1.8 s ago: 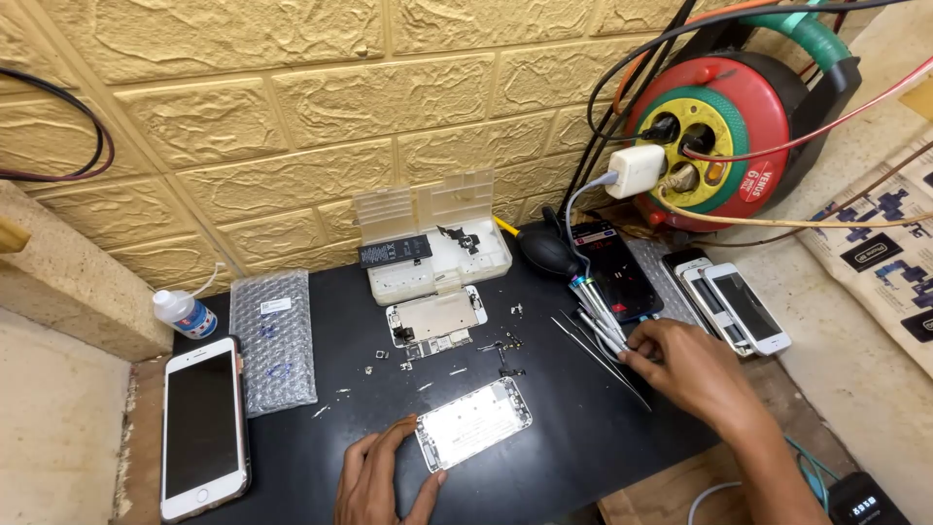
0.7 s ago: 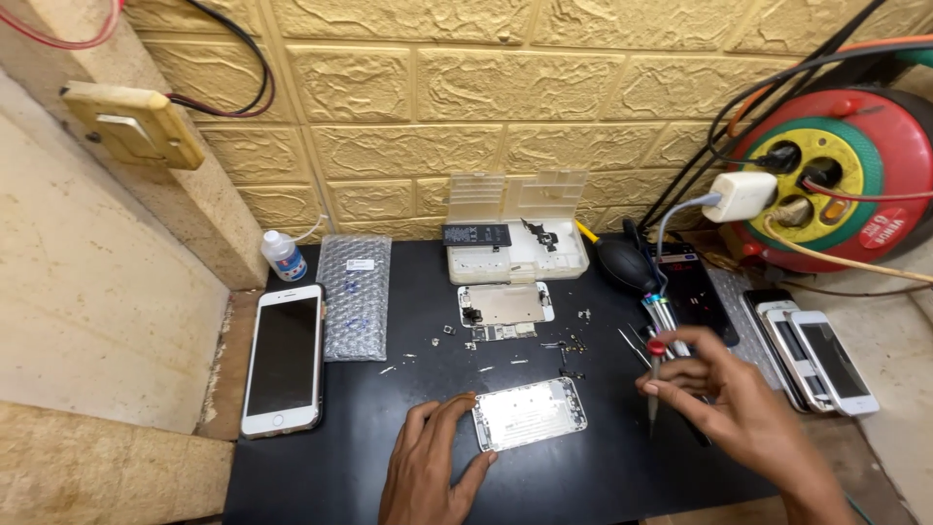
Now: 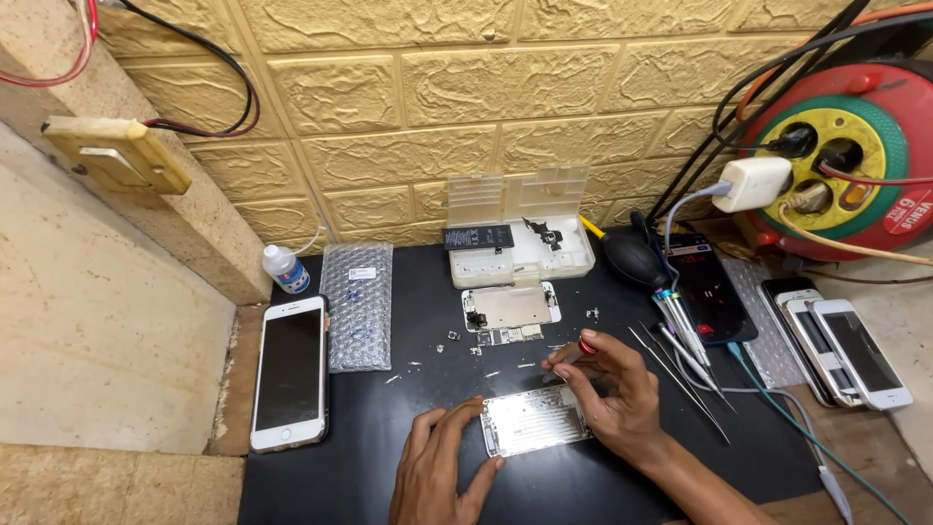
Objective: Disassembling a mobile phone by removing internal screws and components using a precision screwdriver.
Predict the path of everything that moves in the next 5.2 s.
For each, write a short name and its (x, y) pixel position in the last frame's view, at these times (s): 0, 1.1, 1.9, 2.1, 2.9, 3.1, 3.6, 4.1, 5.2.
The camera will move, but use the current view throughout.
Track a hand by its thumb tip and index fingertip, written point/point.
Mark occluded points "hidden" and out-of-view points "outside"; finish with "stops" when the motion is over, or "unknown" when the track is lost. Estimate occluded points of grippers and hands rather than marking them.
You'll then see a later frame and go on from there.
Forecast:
red-capped precision screwdriver: (569, 363) (552, 368) (549, 371) (552, 368) (572, 351) (581, 337) (575, 337) (564, 347) (564, 358)
right hand: (562, 372)/(583, 335) (552, 383)/(563, 338) (534, 393)/(560, 342) (541, 391)/(565, 338) (554, 375)/(593, 314) (562, 363)/(607, 298) (559, 361)/(597, 298) (547, 370)/(550, 341) (541, 374)/(556, 358)

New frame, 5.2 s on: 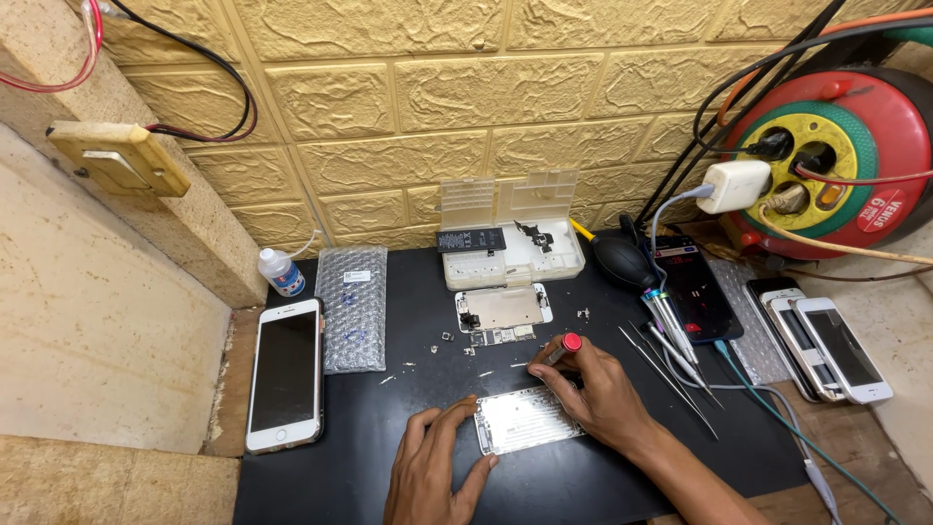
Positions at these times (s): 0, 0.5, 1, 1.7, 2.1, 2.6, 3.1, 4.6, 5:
red-capped precision screwdriver: (555, 357) (560, 355) (564, 354) (571, 347) (564, 356) (559, 370) (584, 339) (544, 352) (547, 351)
right hand: (534, 373)/(548, 358) (538, 370)/(550, 353) (539, 368)/(549, 353) (543, 363)/(559, 346) (538, 368)/(550, 351) (534, 379)/(553, 360) (559, 351)/(566, 344) (539, 364)/(536, 354) (544, 362)/(536, 357)

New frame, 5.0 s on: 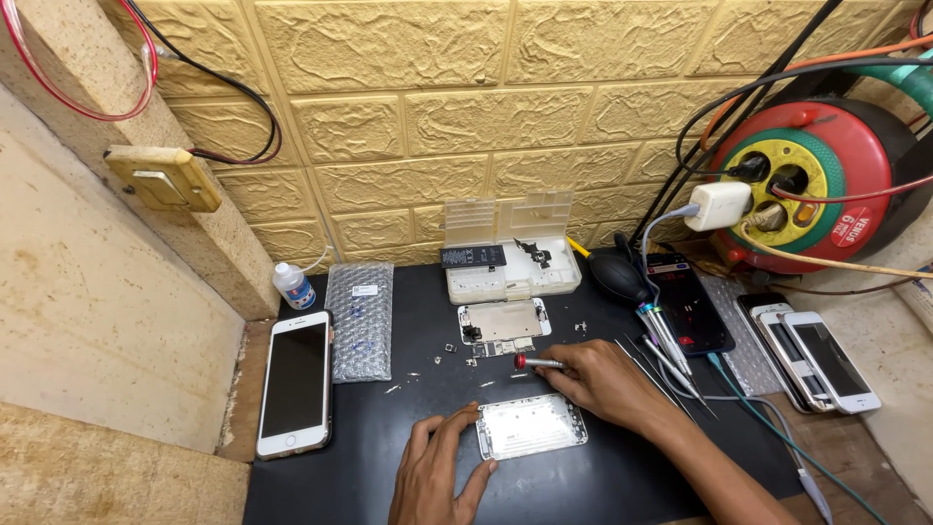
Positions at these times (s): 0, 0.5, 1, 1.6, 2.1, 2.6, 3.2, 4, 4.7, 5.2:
silver phone rear housing: (531, 426) (530, 426) (515, 424) (475, 451) (442, 441) (440, 432) (419, 322) stops
red-capped precision screwdriver: (547, 363) (599, 415) (575, 415) (528, 481) (494, 488) (575, 450) (595, 427) (668, 366) stops
left hand: (493, 461)/(477, 413) (498, 464)/(477, 411) (476, 455)/(470, 414) (428, 440)/(415, 404) (460, 444)/(409, 400) (469, 426)/(408, 377) (449, 320)/(391, 275) (450, 315)/(399, 274) (422, 344)/(399, 326) (459, 460)/(448, 444)
right hand: (544, 373)/(536, 369) (576, 464)/(572, 394) (556, 453)/(559, 396) (511, 511)/(513, 444) (475, 510)/(475, 453) (553, 470)/(551, 431) (577, 449)/(583, 426) (682, 378)/(676, 385) (678, 387)/(680, 375) (650, 366)/(648, 351)

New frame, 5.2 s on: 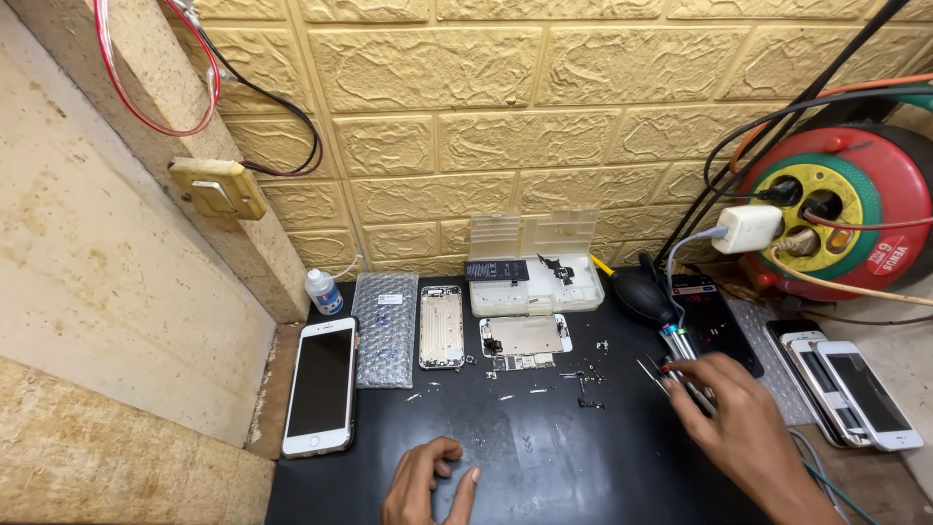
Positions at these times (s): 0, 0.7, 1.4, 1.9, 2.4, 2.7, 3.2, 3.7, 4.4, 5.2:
white phone screen assembly with metal backplate: (525, 335) (525, 335) (521, 336) (525, 337) (526, 334) (529, 332) (537, 333) (538, 340) (526, 453) (528, 440)
left hand: (473, 469)/(462, 453) (478, 475)/(466, 458) (476, 447)/(473, 424) (476, 350)/(477, 322) (482, 342)/(480, 319) (489, 331)/(484, 316) (507, 334)/(486, 311) (508, 347)/(489, 323) (478, 460)/(458, 420) (491, 469)/(480, 418)
right hand: (669, 386)/(667, 371) (577, 339)/(578, 329) (538, 335)/(568, 326) (580, 326)/(577, 346) (572, 316)/(566, 327) (571, 316)/(568, 330) (575, 319)/(568, 326) (586, 326)/(569, 326) (559, 493)/(553, 420) (563, 473)/(582, 437)

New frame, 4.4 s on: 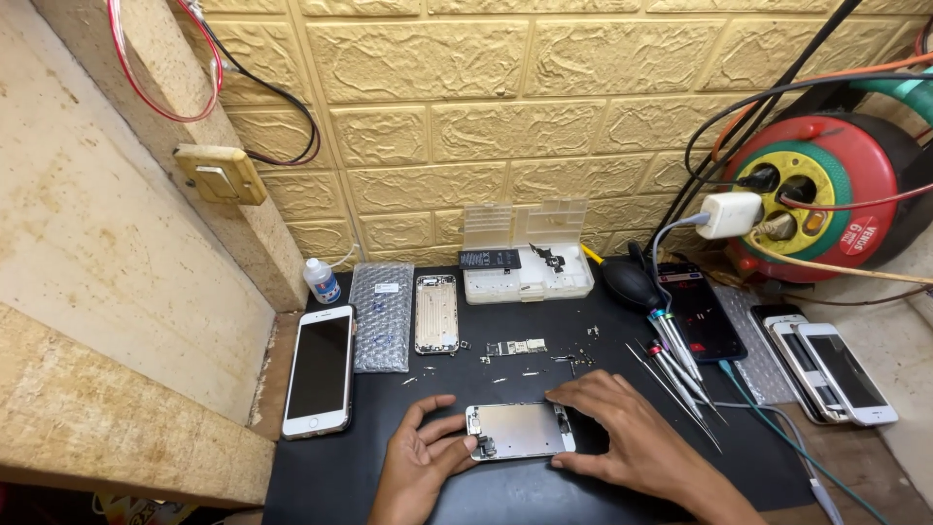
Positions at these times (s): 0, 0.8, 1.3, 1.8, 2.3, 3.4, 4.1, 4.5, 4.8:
red-capped precision screwdriver: (672, 375) (672, 375) (672, 375) (672, 375) (672, 376) (623, 377) (594, 391) (592, 390) (588, 395)
white phone screen assembly with metal backplate: (519, 432) (521, 419) stops
left hand: (473, 440)/(454, 402) (485, 447)/(475, 400) stops
right hand: (550, 467)/(545, 399) (554, 450)/(573, 416) (624, 382)/(625, 362) (694, 376)/(690, 371) (706, 374)/(697, 366) (614, 385)/(635, 353) (585, 405)/(610, 359) (583, 404)/(608, 359) (575, 407)/(602, 366)

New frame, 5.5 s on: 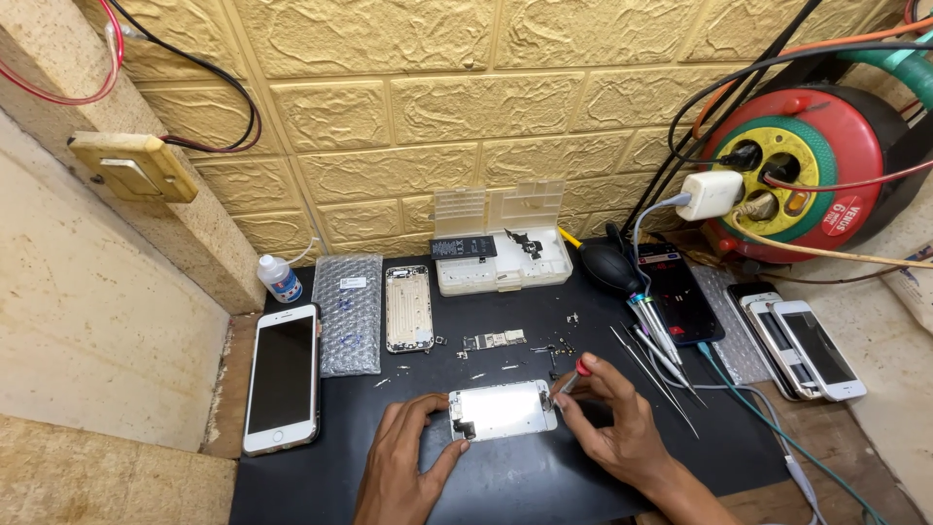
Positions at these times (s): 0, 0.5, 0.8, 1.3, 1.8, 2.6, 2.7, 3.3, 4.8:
red-capped precision screwdriver: (569, 385) (569, 383) (568, 386) (571, 383) (587, 370) (595, 373) (593, 377) (587, 380) (638, 390)
left hand: (464, 440)/(450, 404) (464, 441)/(449, 403) (464, 442)/(450, 403) (465, 441)/(450, 403) (464, 440)/(451, 403) (468, 444)/(455, 407) (467, 445)/(452, 420) (455, 448)/(446, 432) (517, 354)/(512, 367)
right hand: (561, 403)/(585, 359) (565, 404)/(587, 355) (554, 410)/(584, 360) (560, 403)/(585, 355) (571, 393)/(610, 334) (584, 391)/(585, 379) (580, 394)/(581, 378) (577, 395)/(582, 382) (611, 396)/(619, 388)

